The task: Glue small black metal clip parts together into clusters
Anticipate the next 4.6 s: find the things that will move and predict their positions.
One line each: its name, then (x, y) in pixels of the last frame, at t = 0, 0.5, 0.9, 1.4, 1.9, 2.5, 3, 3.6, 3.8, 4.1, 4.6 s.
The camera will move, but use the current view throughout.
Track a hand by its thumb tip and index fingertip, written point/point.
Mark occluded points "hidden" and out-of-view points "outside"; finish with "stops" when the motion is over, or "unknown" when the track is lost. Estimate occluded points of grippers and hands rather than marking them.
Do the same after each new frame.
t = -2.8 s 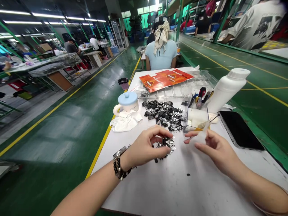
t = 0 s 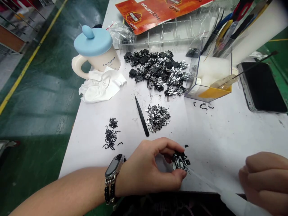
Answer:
black and silver metal clip cluster: (180, 161) (181, 161) (181, 163) (187, 172) (190, 185) (186, 176) (193, 184) (189, 176) (190, 177) (183, 160) (178, 156)
tiny black metal clip part: hidden hidden hidden hidden hidden (200, 145) (193, 145) (185, 135) (188, 137) (201, 152) (190, 153)
left hand: (184, 176)/(183, 154) (185, 176)/(183, 153) (186, 178)/(183, 155) (188, 191)/(190, 163) (190, 206)/(196, 177) (186, 192)/(192, 167) (188, 196)/(198, 176) (186, 187)/(197, 166) (185, 188)/(199, 170) (180, 170)/(190, 151) (179, 165)/(188, 145)

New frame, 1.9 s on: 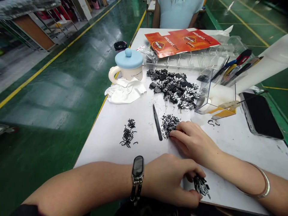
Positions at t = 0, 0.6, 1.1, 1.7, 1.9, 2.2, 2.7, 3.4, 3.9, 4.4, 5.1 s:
black and silver metal clip cluster: (201, 185) (201, 172) (207, 179) (204, 171) (205, 172) (199, 158) (195, 154) (196, 154) stops
tiny black metal clip part: hidden (212, 149) (206, 148) (199, 140) (201, 142) (214, 152) (205, 153) (200, 151) hidden hidden hidden
left hand: (202, 202)/(206, 180) (201, 185)/(206, 165) (202, 188)/(212, 172) (201, 181)/(211, 163) (200, 181)/(213, 165) (195, 166)/(205, 151) (195, 162)/(205, 145) (195, 164)/(203, 144) (197, 164)/(199, 148) (195, 163)/(198, 149) (196, 164)/(200, 150)
right hand: (176, 135)/(172, 136) (210, 146)/(211, 149) (208, 146)/(208, 149) (202, 143)/(201, 139) (202, 143)/(204, 140) (213, 151)/(212, 150) (205, 156)/(203, 153) (203, 153)/(203, 153) (206, 155)/(204, 155) (205, 157)/(204, 157) (207, 158)/(202, 157)

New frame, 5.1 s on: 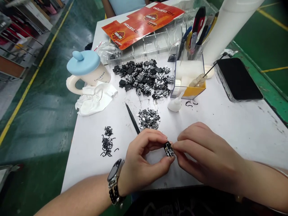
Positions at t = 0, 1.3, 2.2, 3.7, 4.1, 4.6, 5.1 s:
left hand: (171, 159)/(169, 144) (175, 162)/(168, 142) (170, 159)/(164, 143) (172, 163)/(165, 145) (173, 164)/(165, 145) (173, 166)/(165, 145) (175, 166)/(165, 146)
right hand: (177, 151)/(173, 150) (173, 150)/(173, 150) (178, 154)/(172, 158) (173, 146)/(172, 151) (173, 146)/(172, 152) stops

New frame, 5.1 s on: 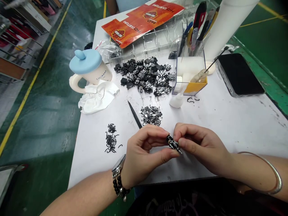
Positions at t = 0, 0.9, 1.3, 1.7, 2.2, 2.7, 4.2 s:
black and silver metal clip cluster: (174, 143) (172, 143) (173, 143) (171, 142) (171, 142) (172, 143) (166, 136)
left hand: (178, 158)/(169, 139) (176, 156)/(168, 138) (177, 157)/(168, 138) (176, 154)/(168, 137) (176, 155)/(168, 138) (177, 155)/(169, 138) (170, 147)/(165, 131)
right hand: (175, 141)/(177, 145) (176, 143)/(174, 144) (176, 143)/(174, 143) (174, 143)/(174, 141) (173, 147)/(175, 144) (174, 143)/(174, 142) (184, 153)/(169, 141)

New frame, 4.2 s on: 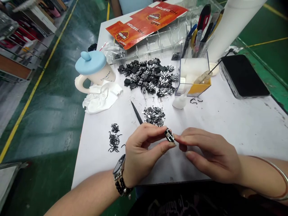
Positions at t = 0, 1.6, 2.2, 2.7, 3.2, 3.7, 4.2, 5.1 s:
black and silver metal clip cluster: (170, 136) (172, 138) (169, 135) (168, 134) (172, 139) (171, 143) (167, 133) (169, 134)
left hand: (174, 147)/(169, 131) (169, 145)/(165, 124) (168, 137)/(163, 122) (167, 137)/(162, 121) (170, 141)/(168, 125) (170, 147)/(163, 137) (171, 142)/(163, 128) (173, 143)/(164, 131)
right hand: (188, 153)/(173, 141) (220, 71)/(214, 61) (221, 65)/(226, 49) (199, 113)/(196, 107) (178, 143)/(172, 132) (181, 144)/(170, 129) (177, 135)/(171, 133) (178, 137)/(172, 135)

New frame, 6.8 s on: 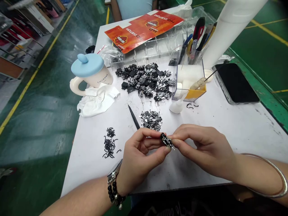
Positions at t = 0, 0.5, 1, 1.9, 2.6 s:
black and silver metal clip cluster: (167, 141) (167, 141) (167, 144) (170, 149) (164, 137)
left hand: (170, 149)/(161, 137) (170, 150)/(161, 137) (171, 154)/(163, 141) (174, 160)/(165, 144) (166, 147)/(162, 134)
right hand: (174, 142)/(170, 146) (174, 143)/(170, 147) (176, 145)/(173, 150) (178, 149)/(172, 153) (183, 156)/(167, 142)

